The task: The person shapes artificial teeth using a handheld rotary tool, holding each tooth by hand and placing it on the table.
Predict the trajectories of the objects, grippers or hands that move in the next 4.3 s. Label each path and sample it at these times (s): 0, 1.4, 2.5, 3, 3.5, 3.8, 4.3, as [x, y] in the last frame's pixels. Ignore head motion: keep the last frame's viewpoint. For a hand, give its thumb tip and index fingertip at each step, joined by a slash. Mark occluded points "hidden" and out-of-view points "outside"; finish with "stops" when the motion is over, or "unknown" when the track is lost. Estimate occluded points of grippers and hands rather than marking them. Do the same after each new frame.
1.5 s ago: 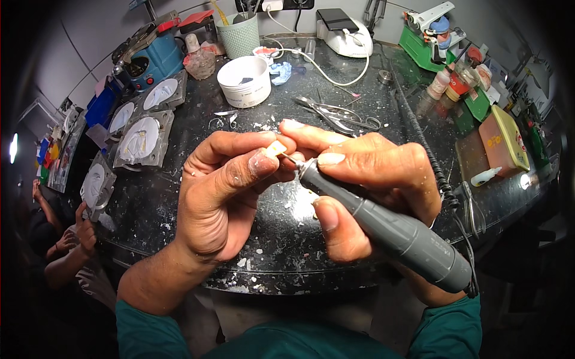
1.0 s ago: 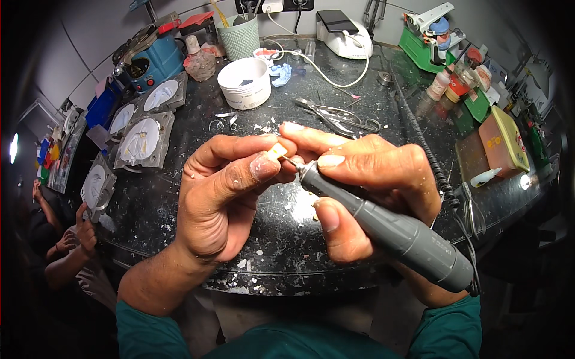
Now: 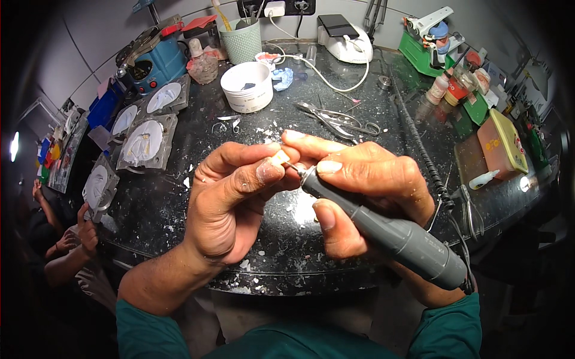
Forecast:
left hand: [259, 168]/[263, 146] [257, 165]/[262, 145] [261, 166]/[267, 146] [255, 160]/[271, 134] [253, 158]/[267, 136] [258, 163]/[267, 143] [255, 155]/[268, 140]
right hand: [309, 206]/[330, 169] [302, 203]/[325, 171] [313, 199]/[333, 162] [318, 200]/[340, 162] [317, 199]/[339, 160] [315, 198]/[331, 158] [320, 200]/[340, 156]

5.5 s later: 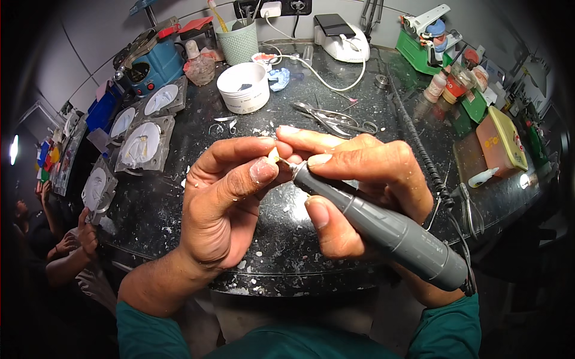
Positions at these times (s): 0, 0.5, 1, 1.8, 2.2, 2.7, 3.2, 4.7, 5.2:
gray handheld rotary tool: [382, 227] [383, 228] [382, 226] [385, 228] [381, 229] [382, 231] [411, 168] [400, 168] [386, 205]
small ivory artificial tooth: [273, 155] [274, 155] [268, 151] [267, 150] [264, 147] [272, 160] [268, 123] [278, 159] hidden
small ivory artificial tooth: hidden hidden hidden hidden hidden hidden [276, 156] [277, 125] [280, 133]
left hand: [255, 171]/[260, 141] [256, 172]/[260, 144] [245, 157]/[258, 131] [234, 159]/[258, 126] [244, 155]/[265, 124] [254, 166]/[260, 140] [255, 124]/[261, 106] [266, 131]/[266, 120] [263, 144]/[267, 123]
right hand: [310, 201]/[327, 157] [309, 201]/[324, 158] [309, 200]/[329, 157] [311, 200]/[332, 160] [309, 203]/[328, 160] [307, 208]/[325, 159] [350, 130]/[353, 103] [331, 132]/[337, 108] [322, 176]/[339, 136]

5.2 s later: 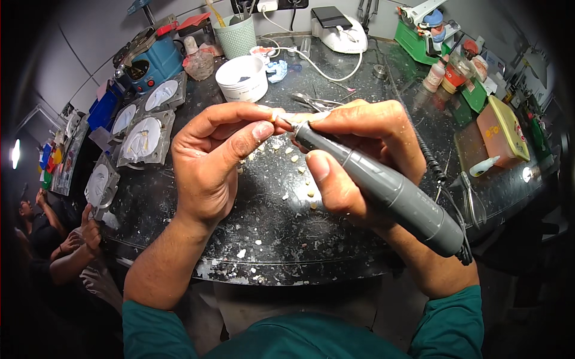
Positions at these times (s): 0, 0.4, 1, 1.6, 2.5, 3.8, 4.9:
gray handheld rotary tool: [381, 186] [378, 187] [387, 185] [381, 191] [385, 189] [387, 191] [378, 217]
small ivory artificial tooth: [273, 116] [276, 124] [267, 124] [268, 129] [269, 137] [267, 138] [264, 137]
right hand: [316, 158]/[331, 117] [307, 159]/[319, 120] [317, 161]/[329, 124] [308, 176]/[331, 136] [308, 171]/[326, 136] [309, 175]/[330, 136] [302, 207]/[330, 150]

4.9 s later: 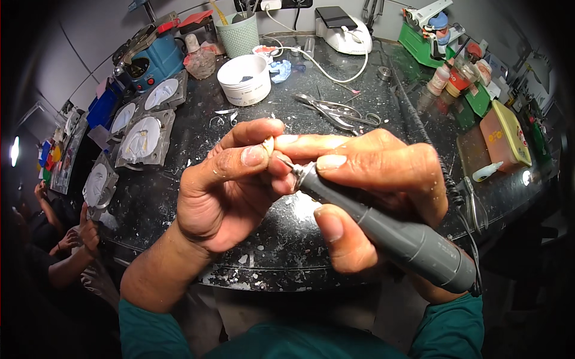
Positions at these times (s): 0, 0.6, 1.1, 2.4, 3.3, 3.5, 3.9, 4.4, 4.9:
gray handheld rotary tool: [388, 232] [383, 224] [379, 218] [388, 220] [385, 226] [389, 224] [383, 225] [386, 225] [388, 224]
small ivory artificial tooth: [269, 144] [270, 142] [272, 141] [267, 134] [269, 132] [273, 134] [274, 139] [275, 144] [276, 148]
left hand: [242, 153]/[271, 116] [250, 158]/[262, 121] [252, 159]/[262, 123] [236, 145]/[267, 112] [248, 144]/[257, 115] [251, 144]/[263, 114] [249, 146]/[268, 120] [244, 147]/[266, 126] [247, 153]/[266, 132]
right hand: [309, 218]/[341, 162] [305, 200]/[326, 150] [302, 189]/[322, 144] [312, 200]/[336, 148] [317, 208]/[353, 157] [315, 203]/[351, 150] [314, 200]/[346, 149] [314, 195]/[332, 157] [312, 195]/[332, 155]

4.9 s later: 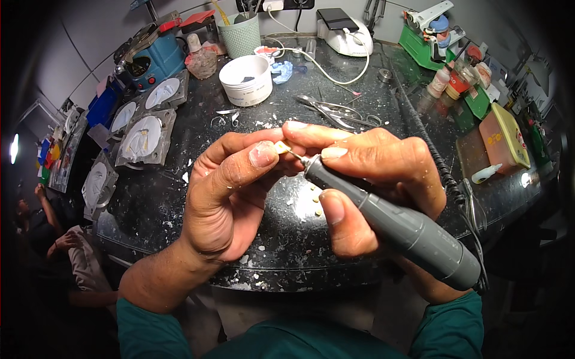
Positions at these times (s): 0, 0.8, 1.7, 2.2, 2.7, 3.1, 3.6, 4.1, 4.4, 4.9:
gray handheld rotary tool: [394, 223] [397, 216] [398, 212] [394, 216] [397, 218] [389, 215] [391, 212] [397, 210] [424, 154] [411, 156]
small ivory artificial tooth: [282, 147] [282, 148] [284, 150] [284, 150] [281, 141] [279, 139] [282, 142] [280, 138] [260, 98] [275, 144]
left hand: [253, 152]/[273, 131] [253, 155]/[269, 132] [254, 157]/[268, 138] [253, 157]/[271, 137] [247, 143]/[275, 123] [244, 143]/[271, 123] [250, 147]/[271, 125] [248, 140]/[273, 124] [247, 112]/[251, 90] [272, 146]/[269, 134]
right hand: [319, 195]/[340, 155] [317, 189]/[339, 151] [316, 189]/[338, 149] [317, 196]/[338, 154] [327, 192]/[346, 151] [313, 189]/[334, 144] [312, 182]/[331, 141] [326, 179]/[346, 140] [366, 113]/[366, 88] [341, 116]/[347, 94]

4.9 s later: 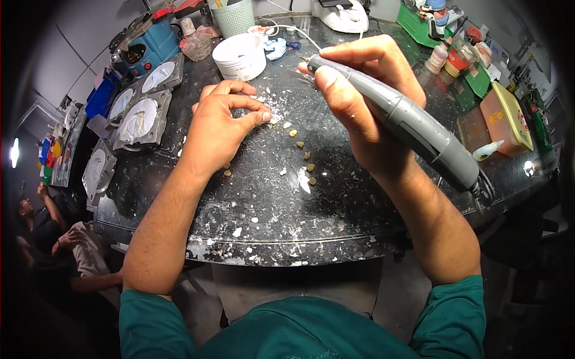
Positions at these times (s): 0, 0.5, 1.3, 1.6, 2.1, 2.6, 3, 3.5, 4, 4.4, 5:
gray handheld rotary tool: [403, 115] [401, 114] [388, 153] [382, 159] [388, 164] [384, 158] [387, 159] [385, 161] [392, 158] stops
small ivory artificial tooth: [258, 121] [258, 121] [280, 89] [274, 91] [268, 88] [272, 93] [270, 100] [269, 106] [269, 110] stops
left hand: [266, 118]/[263, 107] [252, 109]/[249, 98] [261, 93]/[265, 78] [256, 99]/[259, 79] [250, 99]/[255, 66] [257, 106]/[263, 74] [257, 114]/[263, 77] [254, 122]/[255, 93] [249, 126]/[253, 101] [249, 127]/[251, 104] [249, 130]/[250, 106]
right hand: [326, 75]/[333, 55] [318, 82]/[328, 60] [318, 118]/[339, 74] [310, 132]/[334, 81] [314, 143]/[345, 86] [312, 135]/[330, 93] [311, 140]/[333, 93] [307, 144]/[330, 99] [305, 138]/[326, 99] stops

